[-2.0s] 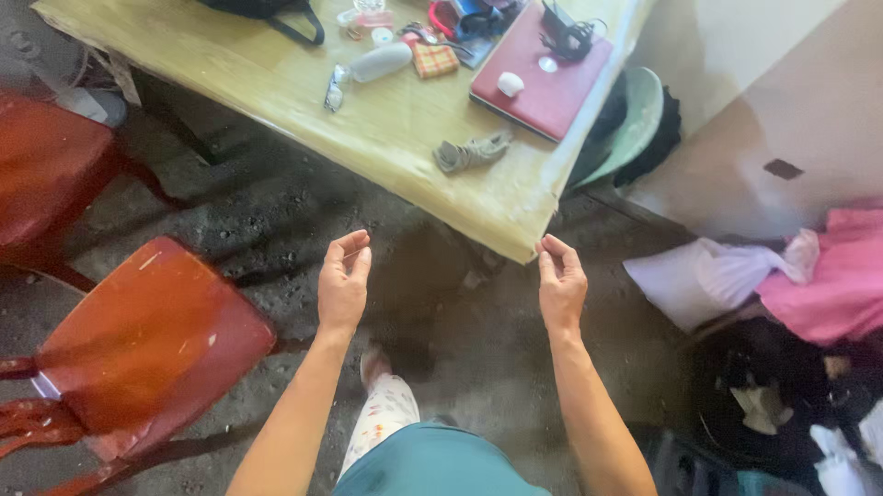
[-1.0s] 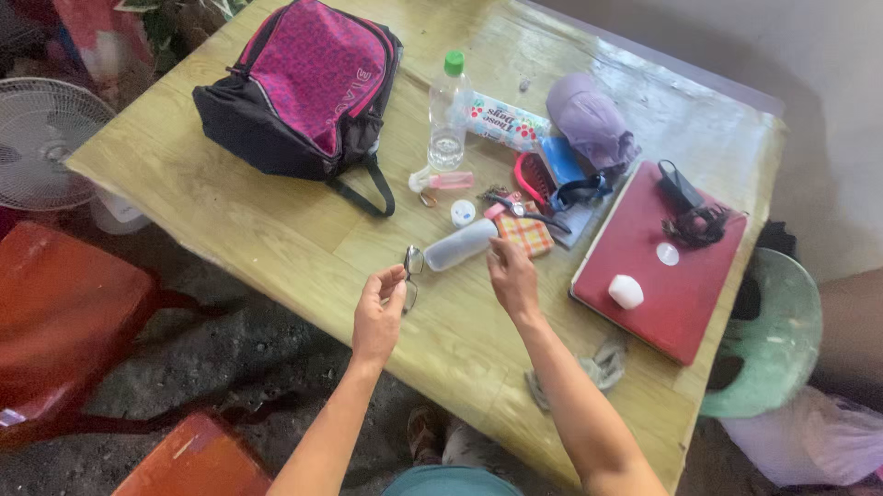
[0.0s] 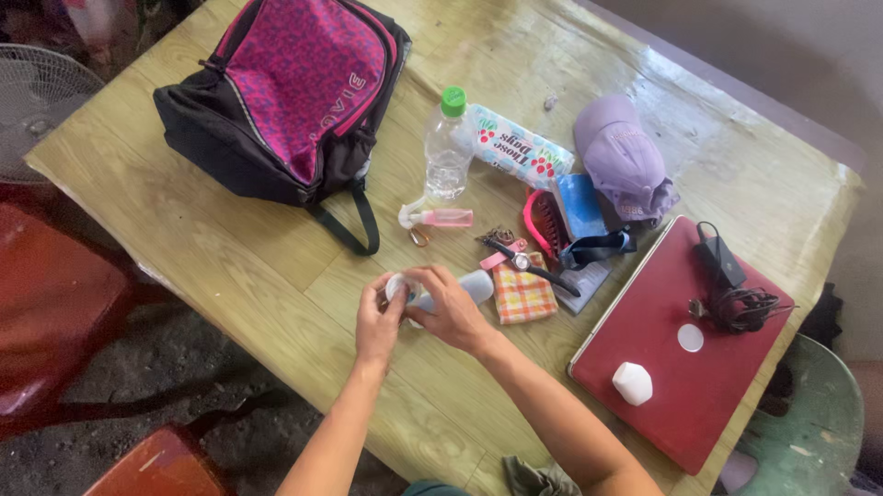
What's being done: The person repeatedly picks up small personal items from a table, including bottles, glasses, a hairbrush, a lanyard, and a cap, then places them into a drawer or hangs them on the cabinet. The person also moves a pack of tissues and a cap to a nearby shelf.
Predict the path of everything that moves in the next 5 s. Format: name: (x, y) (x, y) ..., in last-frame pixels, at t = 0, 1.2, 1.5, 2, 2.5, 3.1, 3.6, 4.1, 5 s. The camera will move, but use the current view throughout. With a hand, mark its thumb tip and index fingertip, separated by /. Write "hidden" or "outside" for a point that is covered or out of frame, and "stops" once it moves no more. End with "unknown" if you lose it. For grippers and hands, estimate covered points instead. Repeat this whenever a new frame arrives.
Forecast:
small round white jar: (396, 288) (430, 336) (485, 425) outside outside outside hidden hidden hidden
small pink spray bottle: (437, 218) (527, 313) (600, 471) outside outside outside outside outside outside
left hand: (400, 288)/(392, 276) (433, 336)/(433, 309) (485, 448)/(492, 386) outside outside outside unknown
right hand: (406, 312)/(408, 273) (509, 326)/(538, 306) (581, 479)/(616, 471) outside outside outside unknown

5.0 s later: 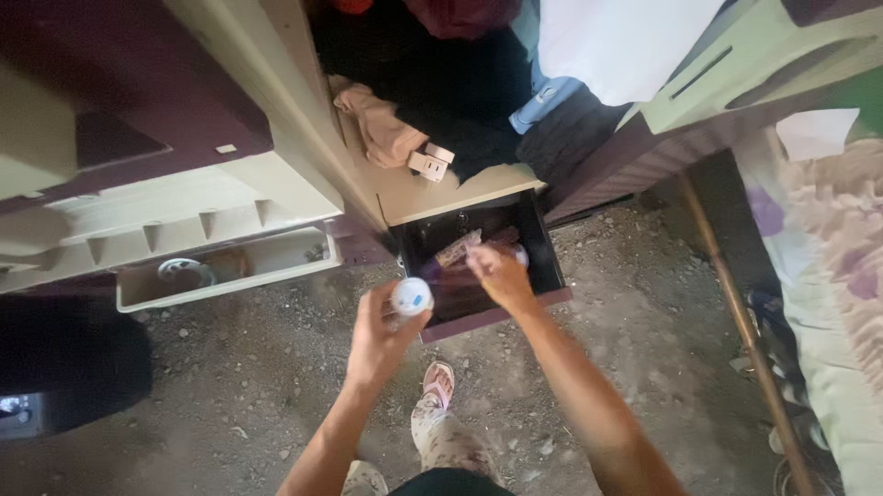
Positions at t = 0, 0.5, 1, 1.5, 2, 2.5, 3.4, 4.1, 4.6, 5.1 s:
small round white jar: (411, 296) (462, 296) hidden hidden hidden hidden hidden hidden hidden hidden
small pink spray bottle: (476, 254) (525, 278) (525, 278) hidden hidden hidden hidden hidden hidden hidden
left hand: (427, 316)/(400, 285) (410, 339)/(390, 305) (254, 472)/(234, 436) outside outside outside unknown
right hand: (470, 262)/(470, 250) (461, 299)/(466, 281) (455, 317)/(455, 305) outside outside outside outside unknown

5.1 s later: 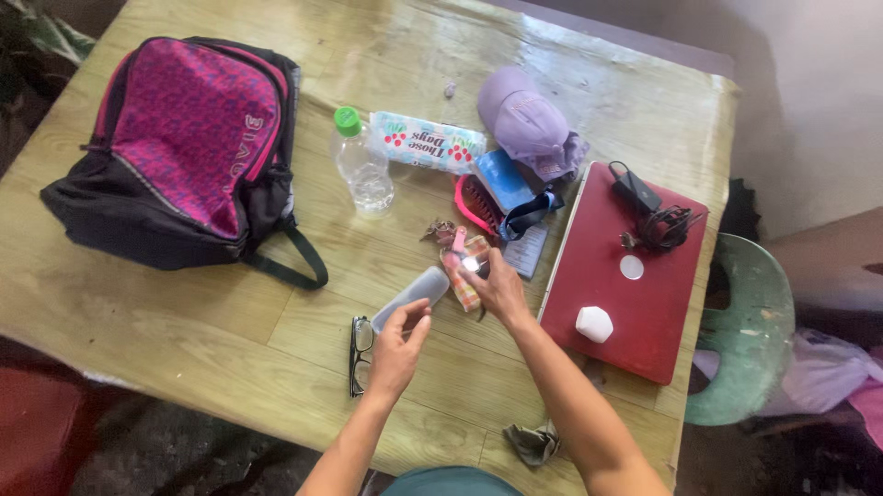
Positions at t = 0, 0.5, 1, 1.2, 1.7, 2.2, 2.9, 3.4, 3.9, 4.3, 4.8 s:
black-strapped wristwatch: (472, 266) (459, 300) (447, 301) (408, 287) (321, 296) (296, 332) (380, 299) (403, 306) (573, 475) outside outside
black-framed eyeglasses: (360, 355) (360, 355) (360, 355) (360, 355) (360, 355) (356, 383) (489, 355) (549, 434) outside outside outside
translucent glasses case: (413, 299) (413, 299) (413, 299) (413, 299) (413, 299) (413, 299) (415, 304) (421, 302) (608, 491) outside outside
left hand: (426, 319)/(425, 302) (460, 291)/(459, 277) (442, 282)/(450, 283) (406, 281)/(412, 282) (322, 291)/(327, 286) (309, 330)/(304, 316) (402, 312)/(387, 296) (419, 327)/(401, 297) outside/(571, 448) outside outside
right hand: (460, 273)/(480, 259) (453, 305)/(465, 290) (464, 291)/(465, 275) (504, 261)/(508, 251) (475, 289)/(482, 264) (363, 373)/(354, 364) (490, 357)/(494, 348) (544, 436)/(553, 430) outside outside outside

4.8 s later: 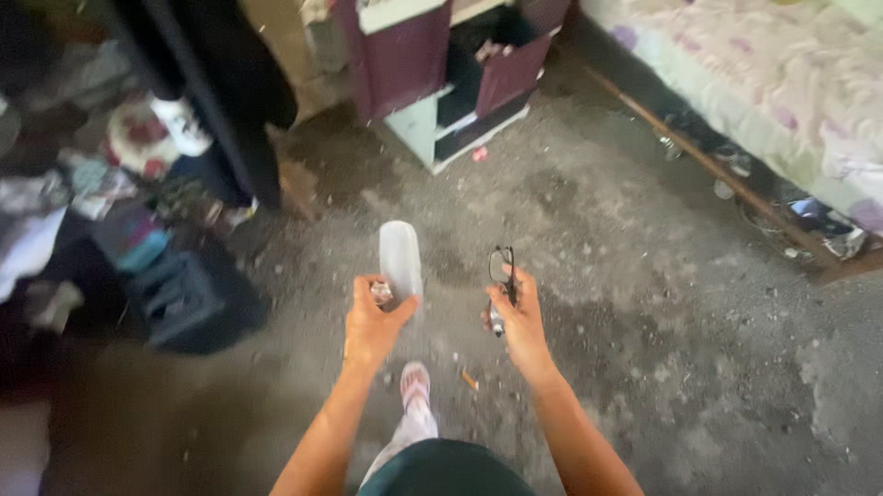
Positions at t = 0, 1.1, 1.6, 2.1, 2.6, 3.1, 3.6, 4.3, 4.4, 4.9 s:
black-strapped wristwatch: (381, 292) (539, 137) (559, 62) (567, 12) (549, 21) (546, 38) (541, 25) outside outside outside
black-framed eyeglasses: (501, 287) (609, 106) (616, 9) outside outside (548, 6) outside outside outside outside
translucent glasses case: (400, 265) (571, 99) (585, 20) outside (571, 4) (544, 27) outside outside outside outside
left hand: (416, 303)/(383, 285) (570, 145)/(538, 134) (588, 66)/(556, 62) (588, 8)/(566, 14) (560, 15)/(546, 22) (554, 31)/(541, 37) (551, 15)/(537, 23) outside outside outside
right hand: (494, 294)/(507, 271) (589, 143)/(588, 149) (589, 57)/(589, 64) (593, 13)/(591, 17) (573, 29)/(572, 14) (546, 46)/(535, 33) (567, 16)/(551, 5) outside outside outside

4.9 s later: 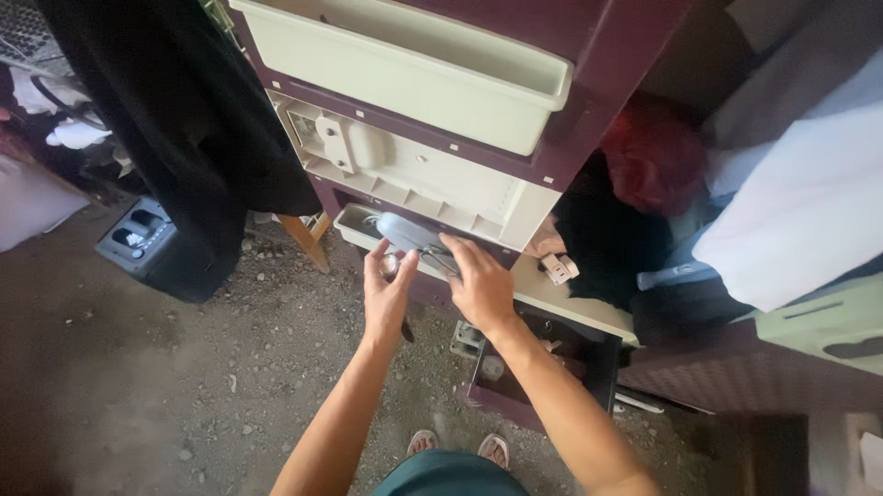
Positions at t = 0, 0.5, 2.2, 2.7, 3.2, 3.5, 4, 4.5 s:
black-strapped wristwatch: (390, 265) (405, 317) (395, 307) (413, 315) (512, 317) (517, 317) (517, 326) (484, 289)
black-framed eyeglasses: (440, 259) (454, 131) outside hidden hidden hidden hidden hidden
translucent glasses case: (413, 240) (400, 242) (403, 231) (424, 240) (564, 308) (556, 341) (547, 323) (544, 343)
left hand: (412, 260)/(392, 244) (399, 248)/(393, 240) (402, 237)/(397, 227) (428, 248)/(416, 233) (526, 313)/(517, 298) (514, 322)/(513, 311) (520, 331)/(512, 317) (493, 298)/(482, 282)
right hand: (444, 270)/(443, 237) (462, 168)/(474, 118) outside (485, 173)/(484, 171) (560, 349)/(599, 304) (579, 369)/(580, 328) (561, 339)/(572, 319) (499, 320)/(497, 300)

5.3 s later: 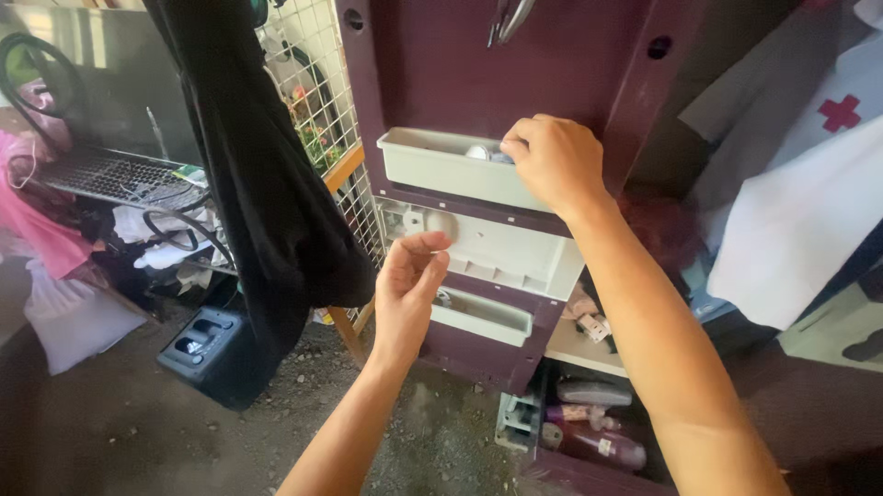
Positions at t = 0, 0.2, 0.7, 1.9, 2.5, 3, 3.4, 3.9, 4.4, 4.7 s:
left hand: (442, 258)/(441, 243) (426, 268)/(426, 255) (302, 333)/(300, 321) outside outside outside outside outside outside outside
right hand: (505, 147)/(509, 150) (499, 142)/(500, 142) (301, 311)/(297, 309) outside outside outside outside outside outside outside

